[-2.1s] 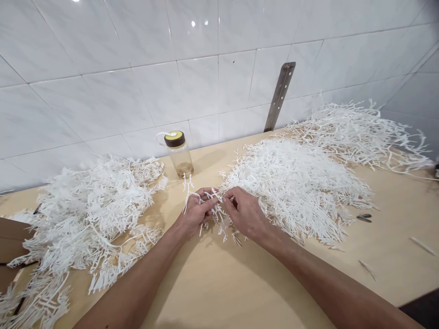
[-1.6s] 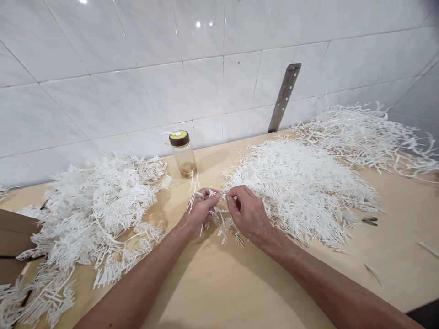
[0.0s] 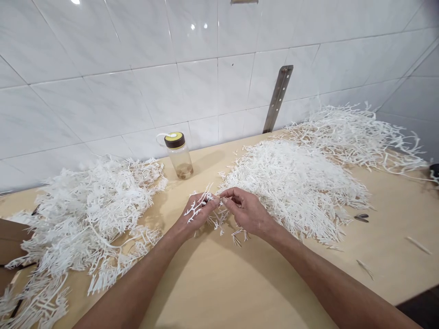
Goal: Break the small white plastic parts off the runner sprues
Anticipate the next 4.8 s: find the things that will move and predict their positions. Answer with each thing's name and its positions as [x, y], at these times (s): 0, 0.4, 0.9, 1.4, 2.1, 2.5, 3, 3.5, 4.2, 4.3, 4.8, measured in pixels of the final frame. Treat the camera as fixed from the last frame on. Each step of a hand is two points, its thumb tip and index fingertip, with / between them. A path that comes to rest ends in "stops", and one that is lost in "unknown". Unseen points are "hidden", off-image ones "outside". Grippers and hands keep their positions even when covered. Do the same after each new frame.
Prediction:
white branching plastic sprue: [207, 204] [208, 204] [208, 207] [204, 202] [205, 204] [203, 202] [204, 197] [203, 200] [210, 195] [210, 195] [213, 196]
left hand: [220, 199]/[216, 209] [221, 203]/[214, 210] [225, 201]/[217, 212] [218, 196]/[217, 202] [218, 199]/[218, 205] [217, 195]/[213, 203] [217, 196]/[213, 187] [205, 201]/[208, 188] [210, 190]/[211, 182] [212, 192]/[214, 185] [208, 186]/[211, 189]
right hand: [225, 199]/[221, 200] [226, 197]/[227, 204] [236, 189]/[237, 196] [232, 196]/[231, 197] [224, 204]/[222, 202] [221, 207]/[217, 212] [245, 183]/[243, 184] [246, 188]/[239, 181] [231, 191]/[232, 196] [232, 190]/[233, 194] [233, 185]/[237, 196]

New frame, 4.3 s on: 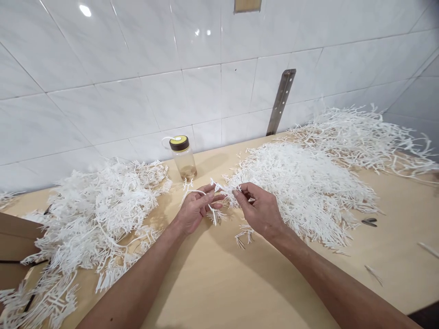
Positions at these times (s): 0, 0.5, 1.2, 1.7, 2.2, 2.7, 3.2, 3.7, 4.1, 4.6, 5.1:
white branching plastic sprue: [214, 196] [217, 197] [224, 194] [226, 195] [218, 199] [208, 193] [204, 198] [200, 193] [197, 190] [201, 191] [199, 195]
left hand: [216, 194]/[217, 187] [212, 188]/[215, 191] [217, 212]/[222, 191] [228, 210]/[229, 206] [226, 202]/[222, 211] [220, 200]/[216, 202] [211, 196]/[211, 197] [210, 196]/[206, 194] [208, 191]/[206, 195] [210, 194]/[209, 195] [217, 196]/[211, 195]
right hand: [236, 192]/[236, 196] [237, 187]/[241, 198] [238, 184]/[244, 195] [239, 185]/[242, 193] [231, 185]/[235, 196] [212, 174]/[219, 182] [210, 180]/[211, 182] [216, 178]/[216, 178] [218, 193]/[221, 196] [220, 201]/[226, 209] [216, 194]/[219, 188]

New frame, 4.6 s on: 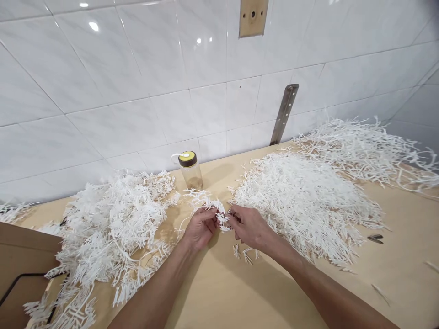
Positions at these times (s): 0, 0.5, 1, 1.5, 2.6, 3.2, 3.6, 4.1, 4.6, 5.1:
white branching plastic sprue: [210, 207] [209, 210] [216, 212] [213, 211] [211, 214] stops
left hand: [219, 210]/[217, 210] [226, 212]/[219, 209] [223, 207]/[220, 211] [227, 214]/[220, 210] [228, 210]/[222, 217] [226, 209]/[220, 218] [227, 210]/[221, 224] [228, 213]/[223, 225] [225, 211]/[222, 216] [226, 211]/[222, 217]
right hand: [229, 216]/[234, 225] [224, 210]/[227, 203] [234, 200]/[234, 203] [232, 201]/[234, 203] [229, 212]/[229, 215] [229, 211]/[232, 217] [230, 210]/[232, 218] [233, 210]/[234, 217] [242, 204]/[238, 202] [229, 211]/[229, 216]

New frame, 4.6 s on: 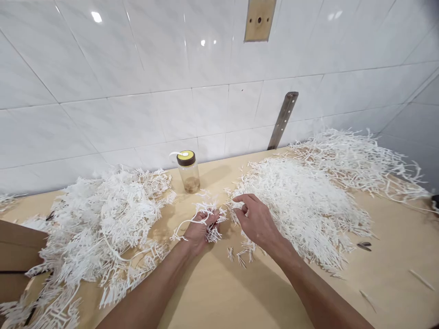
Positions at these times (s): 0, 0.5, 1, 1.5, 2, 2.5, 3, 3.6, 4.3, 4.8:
left hand: [221, 213]/[217, 219] [222, 213]/[218, 219] [226, 216]/[221, 222] [226, 216]/[220, 223] [229, 218]/[220, 224] [225, 216]/[220, 222] unknown
right hand: [238, 207]/[234, 204] [225, 214]/[225, 218] [226, 214]/[225, 217] [229, 216]/[228, 220] [233, 216]/[231, 220] [243, 206]/[242, 210] [228, 216]/[225, 217] [244, 206]/[241, 205] [226, 219]/[226, 223] [227, 220]/[227, 224]

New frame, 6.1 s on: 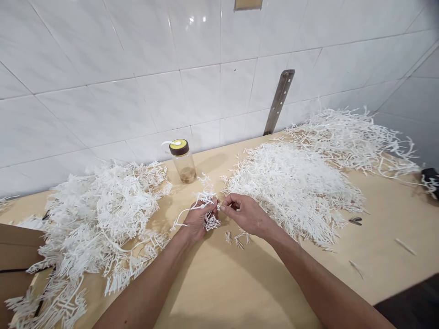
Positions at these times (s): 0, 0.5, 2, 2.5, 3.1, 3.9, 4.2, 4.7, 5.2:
left hand: [219, 201]/[217, 204] [217, 201]/[211, 201] [222, 202]/[214, 205] [234, 214]/[223, 209] [217, 197]/[216, 205] [220, 202]/[218, 205] [228, 205]/[224, 210] [223, 204]/[219, 209] [211, 193]/[215, 197]
right hand: [224, 207]/[225, 212] [227, 212]/[228, 217] [234, 204]/[231, 204] [225, 203]/[224, 206] [232, 195]/[234, 200] [233, 200]/[234, 197] [229, 200]/[227, 200] [226, 212]/[225, 214] [230, 206]/[231, 212]

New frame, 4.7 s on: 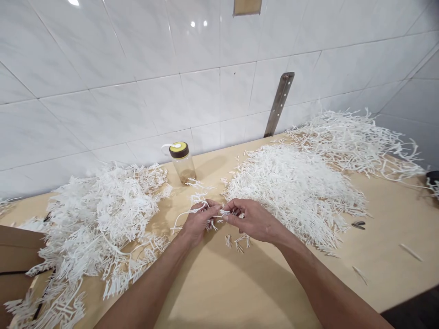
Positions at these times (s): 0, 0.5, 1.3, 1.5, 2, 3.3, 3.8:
white branching plastic sprue: [206, 208] [209, 208] [219, 194] [219, 195] [218, 194] [221, 201] [215, 194]
left hand: [222, 207]/[219, 212] [210, 196]/[215, 200] [224, 207]/[229, 210] [225, 208]/[230, 209] [219, 204]/[222, 210] [226, 209]/[222, 220] [217, 201]/[216, 210]
right hand: [226, 215]/[224, 217] [229, 209]/[231, 216] [224, 203]/[224, 207] [227, 203]/[226, 206] [227, 205]/[224, 207] [234, 190]/[234, 194] [232, 209]/[231, 215]

